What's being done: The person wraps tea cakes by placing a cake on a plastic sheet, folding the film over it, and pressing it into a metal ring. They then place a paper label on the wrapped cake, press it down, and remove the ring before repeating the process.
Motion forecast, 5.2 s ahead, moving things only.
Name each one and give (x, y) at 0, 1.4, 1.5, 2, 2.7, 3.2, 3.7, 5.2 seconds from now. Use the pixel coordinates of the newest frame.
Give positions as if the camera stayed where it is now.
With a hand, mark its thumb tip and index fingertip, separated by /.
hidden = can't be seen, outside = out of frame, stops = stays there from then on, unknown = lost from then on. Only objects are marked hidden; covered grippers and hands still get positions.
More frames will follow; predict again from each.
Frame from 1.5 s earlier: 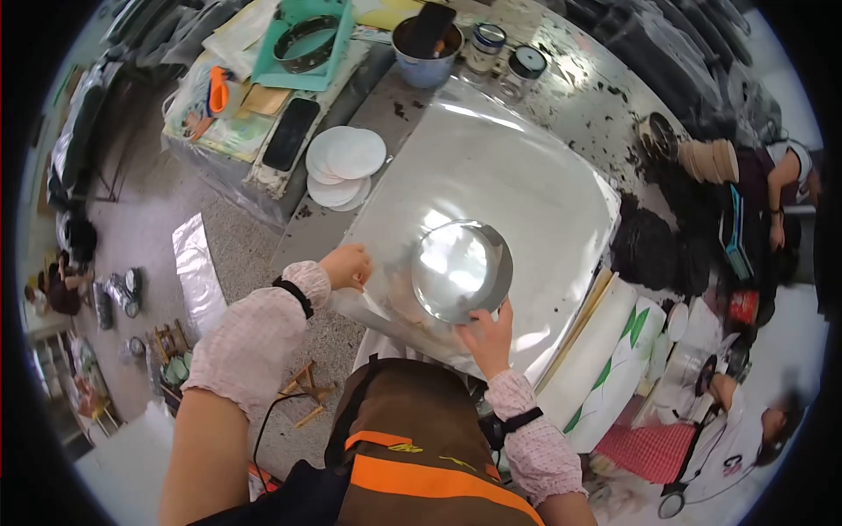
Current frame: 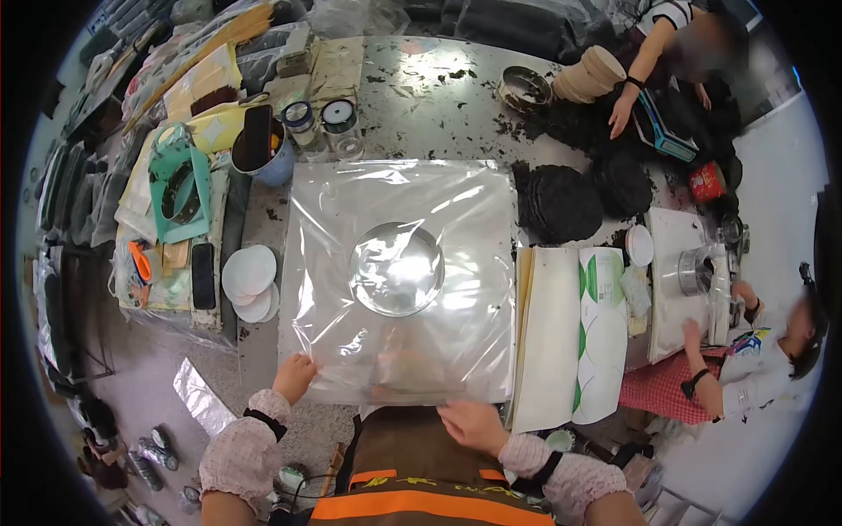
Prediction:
white paper disc: (251, 270) (401, 253) (400, 250) hidden hidden hidden hidden hidden
dark round tea cake: (563, 203) (526, 212) (468, 229) (397, 264) (398, 278) (403, 266) (402, 261) hidden
dark round tea cake: hidden (562, 201) (562, 201) (562, 201) (562, 201) (562, 201) (553, 188) (489, 244)
left hand: (315, 376)/(313, 371) (400, 292)/(402, 281) (404, 301)/(402, 288) (383, 305)/(371, 232) (390, 304)/(387, 257) (420, 281)/(432, 247) (406, 201)/(415, 210) (405, 255)/(404, 247)
right hand: (449, 418)/(444, 401) (547, 222)/(552, 220) (504, 227)/(512, 220) (416, 300)/(413, 228) (413, 270)/(413, 238) (508, 189)/(516, 186) (575, 198)/(580, 214) (478, 240)/(453, 226)

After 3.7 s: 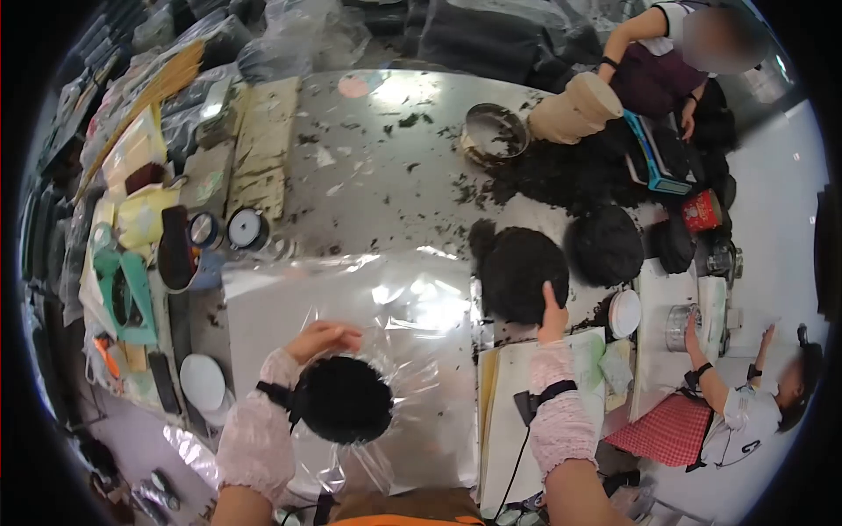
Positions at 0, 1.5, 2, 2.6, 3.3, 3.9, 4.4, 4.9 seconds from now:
dark round tea cake: hidden (342, 401) (341, 403) (328, 411) (332, 401) (300, 391) hidden hidden
dark round tea cake: (525, 274) (439, 375) (426, 395) (434, 390) (421, 380) (356, 426) (327, 409) (337, 397)
left hand: (340, 329)/(355, 330) (348, 383)/(346, 375) (312, 409)/(290, 400) (288, 418)/(269, 402) (362, 415)/(354, 382) (281, 379)/(279, 354) (300, 403)/(285, 378) (349, 400)/(359, 380)
right hand: (551, 285)/(557, 293) (427, 367)/(398, 355) (420, 377)/(396, 367) (423, 385)/(390, 367) (415, 385)/(389, 368) (386, 405)/(383, 385) (317, 429)/(302, 391) (332, 411)/(323, 387)

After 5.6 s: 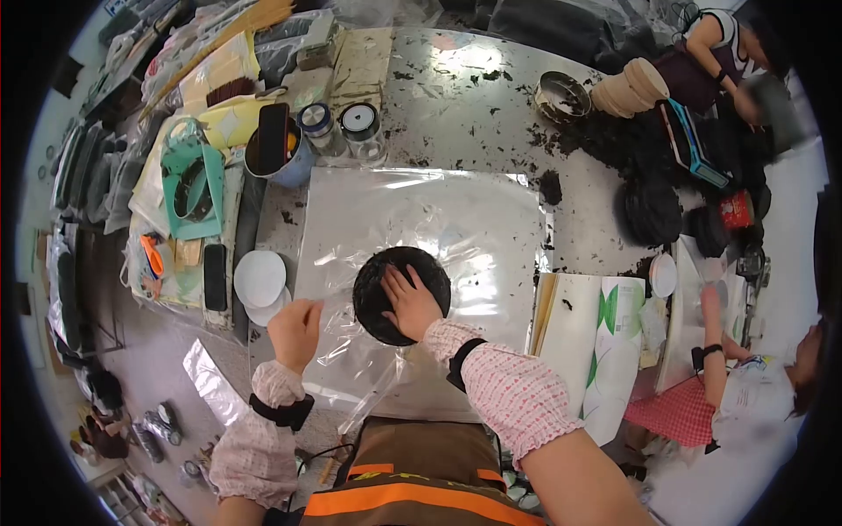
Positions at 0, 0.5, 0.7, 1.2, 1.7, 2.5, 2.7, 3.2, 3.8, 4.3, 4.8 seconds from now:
clear plastic sheet: (408, 292) (420, 285) (413, 289) (404, 309) (404, 289) stops
left hand: (317, 301)/(308, 309) (402, 253)/(392, 248) (409, 364)/(409, 352) (405, 391)/(404, 375) (398, 318)/(391, 296) (406, 286)/(406, 264) (412, 297)/(415, 266) (427, 314)/(419, 271) stops
right hand: (383, 314)/(384, 278) (387, 302)/(392, 267) (386, 302)/(391, 266) (360, 426)/(353, 415) (441, 338)/(432, 323) (406, 299)/(409, 273) (416, 302)/(412, 285) (593, 311)/(604, 303) (607, 314)/(610, 311) (614, 313)/(616, 315) (654, 326)/(655, 323)

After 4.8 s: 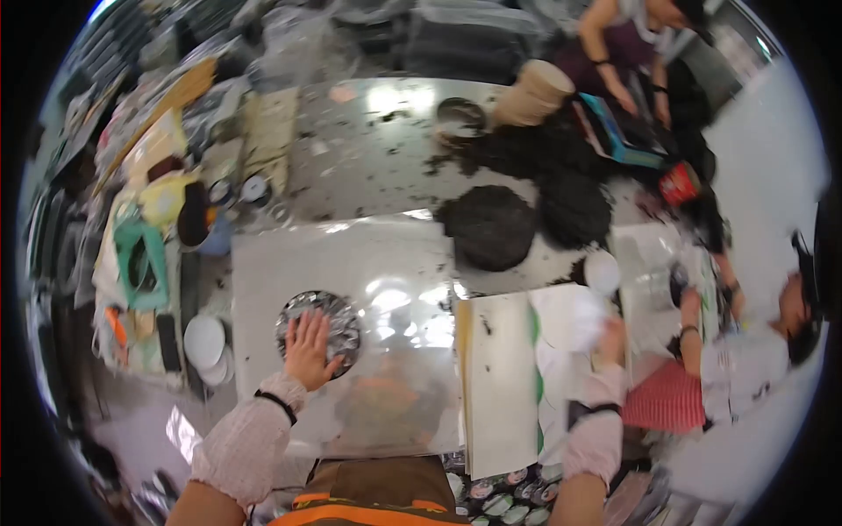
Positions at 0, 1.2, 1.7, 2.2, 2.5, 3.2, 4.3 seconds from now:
metal ring mold: (320, 335) (319, 334) (324, 341) (335, 382) (318, 427) (314, 397) (320, 385)
clear plastic sheet: (320, 334) (320, 334) (320, 334) (276, 348) (246, 510) hidden hidden
clear plastic sheet: (350, 335) (350, 335) (350, 335) (350, 335) (350, 335) (351, 331) (338, 348)
dark round tea cake: (320, 335) (320, 335) (320, 335) (276, 348) (246, 510) hidden hidden
green and white paper label: (579, 316) (298, 327) (315, 336) (241, 361) (228, 515) hidden hidden
left hand: (340, 358)/(323, 319) (285, 327)/(279, 311) (293, 320)/(293, 314) (318, 391)/(316, 385) (295, 421)/(292, 413) (266, 432)/(263, 430) (241, 443)/(241, 441)
right hand: (599, 327)/(601, 323) (297, 365)/(284, 332) (302, 367)/(289, 334) (322, 378)/(311, 343) (310, 431)/(299, 411) (343, 438)/(336, 421) (334, 438)/(337, 422)

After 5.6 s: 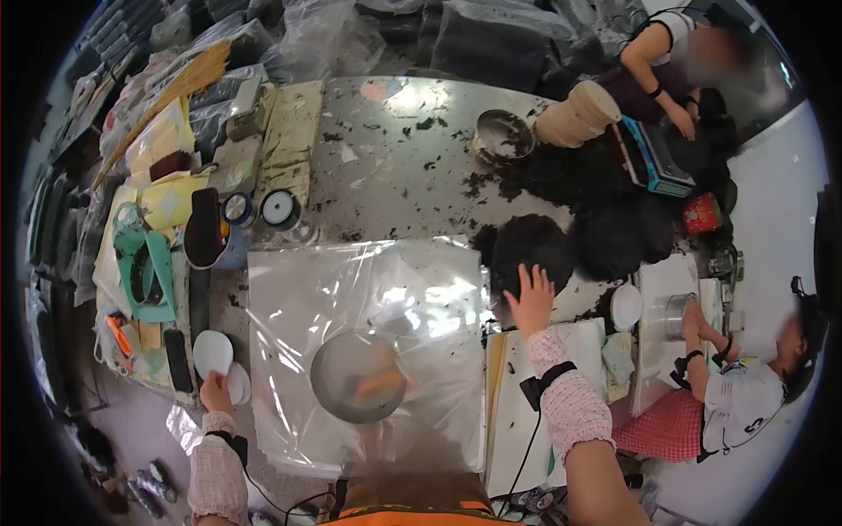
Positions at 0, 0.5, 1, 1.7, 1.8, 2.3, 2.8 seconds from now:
white paper disc: (213, 355) (212, 356) (345, 381) hidden hidden hidden hidden
dark round tea cake: (533, 256) (549, 316) (453, 347) (363, 373) stops
left hand: (225, 379)/(221, 376) (222, 382)/(221, 381) (355, 418)/(352, 413) (349, 406)/(337, 351) (352, 400)/(343, 349) (355, 391)/(351, 349) (368, 406)/(380, 363)
right hand: (514, 293)/(528, 264) (560, 357)/(566, 339) (456, 414)/(458, 392) (376, 401)/(364, 349) (376, 388)/(366, 344) (369, 374)/(367, 347) (374, 458)/(373, 444)

